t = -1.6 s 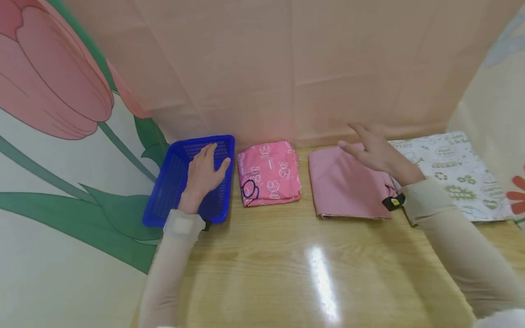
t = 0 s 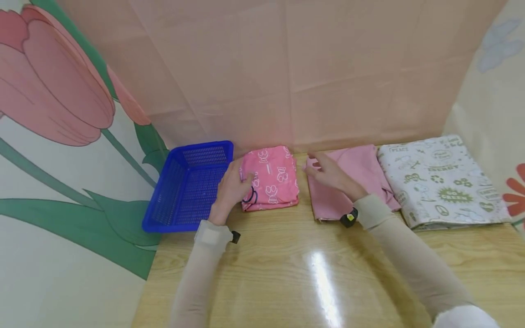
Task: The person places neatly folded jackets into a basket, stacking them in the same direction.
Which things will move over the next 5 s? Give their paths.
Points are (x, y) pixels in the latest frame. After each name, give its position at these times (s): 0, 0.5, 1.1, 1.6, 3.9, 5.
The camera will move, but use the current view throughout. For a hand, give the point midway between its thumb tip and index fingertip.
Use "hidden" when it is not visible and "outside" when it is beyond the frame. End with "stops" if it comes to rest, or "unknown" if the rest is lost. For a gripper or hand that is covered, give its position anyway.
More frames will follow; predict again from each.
bright pink patterned folded jacket: (269, 179) (269, 179) (267, 178) (267, 179) (267, 163) (236, 162)
left hand: (258, 165) (265, 168) (263, 176) (262, 178) (261, 165) (225, 164)
right hand: (316, 159) (308, 164) (299, 172) (296, 172) unknown

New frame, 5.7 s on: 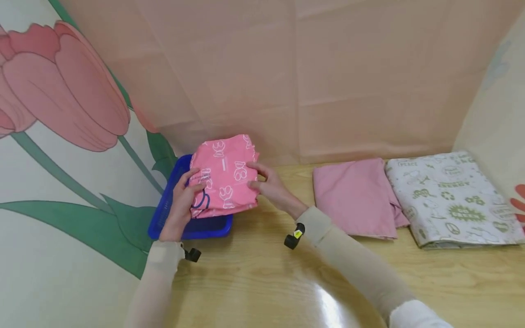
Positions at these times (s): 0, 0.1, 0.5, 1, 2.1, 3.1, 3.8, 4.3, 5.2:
bright pink patterned folded jacket: (224, 176) (221, 176) (211, 178) (206, 179) (199, 188) (199, 193) (202, 199) stops
left hand: (211, 175) (208, 176) (200, 178) (196, 179) (189, 186) (190, 190) (194, 184) (204, 181) (217, 183)
right hand: (256, 173) (254, 174) (245, 175) (238, 177) (229, 187) (225, 193) (224, 189) (229, 185) (254, 180)

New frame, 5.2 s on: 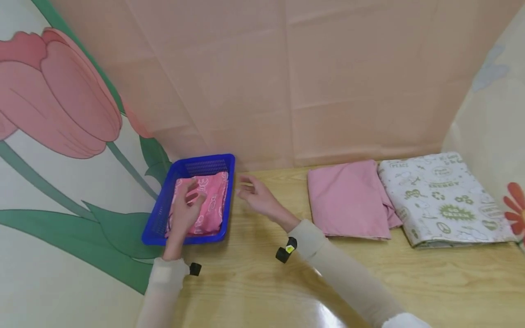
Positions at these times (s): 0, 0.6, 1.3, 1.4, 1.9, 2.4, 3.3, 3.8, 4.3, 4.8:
left hand: (210, 187) (222, 190) (245, 192) (248, 192) (262, 191) (279, 190) (304, 193) (318, 196) (329, 197) (329, 196)
right hand: (247, 184) (271, 182) (296, 183) (299, 184) (311, 185) (335, 185) (362, 184) (376, 183) (380, 188) (378, 190)

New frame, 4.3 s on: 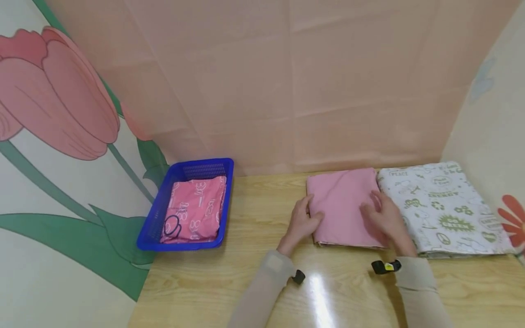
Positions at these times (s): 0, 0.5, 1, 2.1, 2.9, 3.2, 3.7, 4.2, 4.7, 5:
plain light pink folded jacket: (346, 208) (345, 209) (343, 213) (340, 215) (333, 211) (332, 210) (331, 208) (323, 207) (305, 205) (292, 205)
left hand: (328, 203) (328, 202) (327, 205) (321, 208) (315, 205) (313, 203) (311, 201) (303, 200) (287, 196) (275, 196)
right hand: (380, 195) (377, 198) (373, 200) (366, 202) (362, 199) (361, 197) (358, 196) (351, 194) (333, 191) (322, 191)

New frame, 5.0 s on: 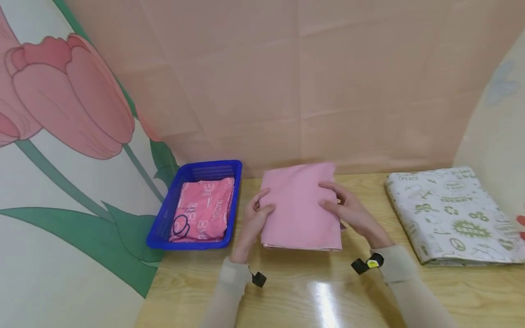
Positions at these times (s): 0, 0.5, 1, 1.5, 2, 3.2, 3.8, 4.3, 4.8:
plain light pink folded jacket: (299, 206) (277, 205) (257, 202) (236, 199) (221, 197) (200, 198) (198, 202) stops
left hand: (282, 197) (259, 196) (239, 194) (220, 192) (205, 191) (184, 194) (183, 196) (187, 198) (188, 200)
right hand: (329, 193) (309, 192) (290, 187) (270, 183) (255, 183) (232, 187) (229, 193) stops

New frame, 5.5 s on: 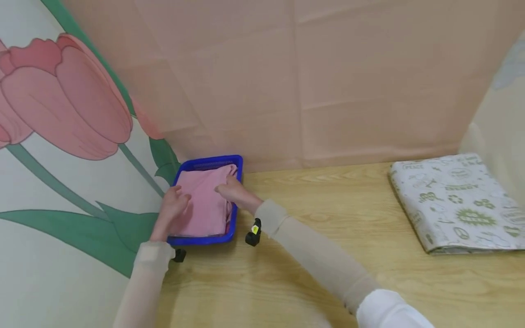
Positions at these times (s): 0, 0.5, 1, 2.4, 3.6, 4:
left hand: (193, 190) (207, 185) (221, 182) (271, 188) (327, 184) (344, 182)
right hand: (230, 183) (235, 181) (252, 179) (317, 172) (394, 167) (421, 167)

